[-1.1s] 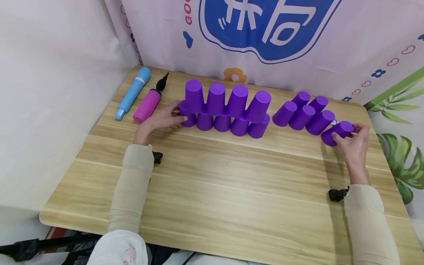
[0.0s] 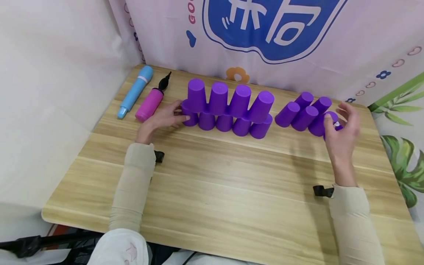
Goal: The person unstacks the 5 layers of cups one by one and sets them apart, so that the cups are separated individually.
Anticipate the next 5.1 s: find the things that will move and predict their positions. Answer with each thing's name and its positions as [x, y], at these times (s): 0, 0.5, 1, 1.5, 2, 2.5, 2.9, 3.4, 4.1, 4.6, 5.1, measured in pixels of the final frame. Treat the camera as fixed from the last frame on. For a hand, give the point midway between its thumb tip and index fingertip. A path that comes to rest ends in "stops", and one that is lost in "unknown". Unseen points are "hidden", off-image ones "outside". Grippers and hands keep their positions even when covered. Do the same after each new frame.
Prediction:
purple plastic cup: [261, 107] [261, 107] [260, 106] [272, 104] [312, 113] [331, 132] [327, 140] [326, 141] [324, 141] [314, 139] [314, 139]
right hand: [327, 109] [273, 96] [257, 100] [269, 100] [310, 108] [330, 127] [329, 134] [328, 135] [329, 134] [315, 111] [249, 94]

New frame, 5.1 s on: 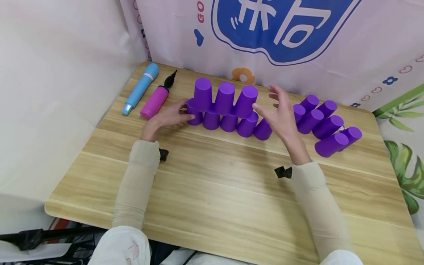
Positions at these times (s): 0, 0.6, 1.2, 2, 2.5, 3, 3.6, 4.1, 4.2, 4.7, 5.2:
purple plastic cup: [246, 102] [245, 102] [280, 102] [314, 133] [312, 136] stops
right hand: [256, 95] [242, 95] [279, 97] [313, 128] [312, 131] [311, 131] [313, 131] [315, 118] [308, 112] [237, 92] [218, 89]

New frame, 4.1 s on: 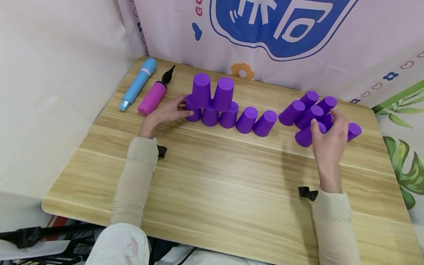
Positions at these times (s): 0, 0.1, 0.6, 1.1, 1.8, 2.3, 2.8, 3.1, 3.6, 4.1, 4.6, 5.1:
purple plastic cup: [223, 94] [223, 94] [223, 94] [223, 95] [226, 94] [319, 98] [400, 141] [372, 151] [356, 155] [357, 155] [361, 155] [374, 155]
right hand: [315, 115] [309, 109] [236, 88] [217, 85] [222, 85] [318, 90] [405, 133] [376, 142] [359, 147] [364, 146] [344, 108] [226, 81]

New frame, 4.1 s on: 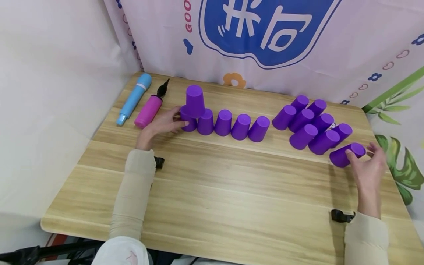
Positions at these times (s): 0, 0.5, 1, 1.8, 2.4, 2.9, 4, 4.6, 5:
purple plastic cup: [195, 101] [195, 101] [195, 101] [194, 101] [248, 106] [320, 134] [333, 158] stops
right hand: [354, 145] [328, 110] [215, 91] [187, 93] [246, 100] [321, 128] [335, 152] [341, 143] [275, 127]

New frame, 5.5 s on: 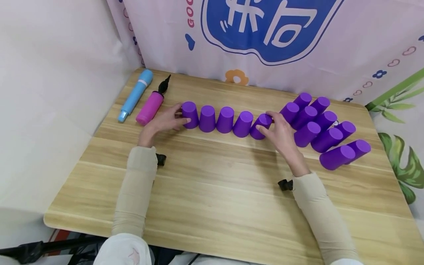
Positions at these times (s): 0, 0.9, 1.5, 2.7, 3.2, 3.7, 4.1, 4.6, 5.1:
purple plastic cup: [260, 126] [295, 141] [312, 152] stops
purple plastic cup: [242, 124] [242, 124] [242, 124] [242, 124] [241, 125] [242, 124] [249, 122] [285, 126] [284, 130]
right hand: [257, 120] [294, 135] [310, 145] [285, 126] [240, 118] [238, 118] [248, 116] [284, 117] [283, 122]

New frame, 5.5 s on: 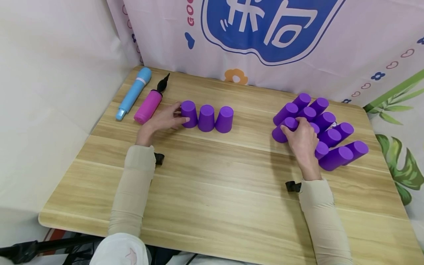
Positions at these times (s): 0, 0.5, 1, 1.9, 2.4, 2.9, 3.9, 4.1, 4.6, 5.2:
purple plastic cup: [224, 119] [224, 119] [224, 119] [224, 120] [241, 122] [282, 142] [290, 147] stops
right hand: [283, 123] [285, 121] [247, 110] [219, 114] [238, 116] [280, 134] [289, 140] [289, 140] [294, 131] [222, 113]

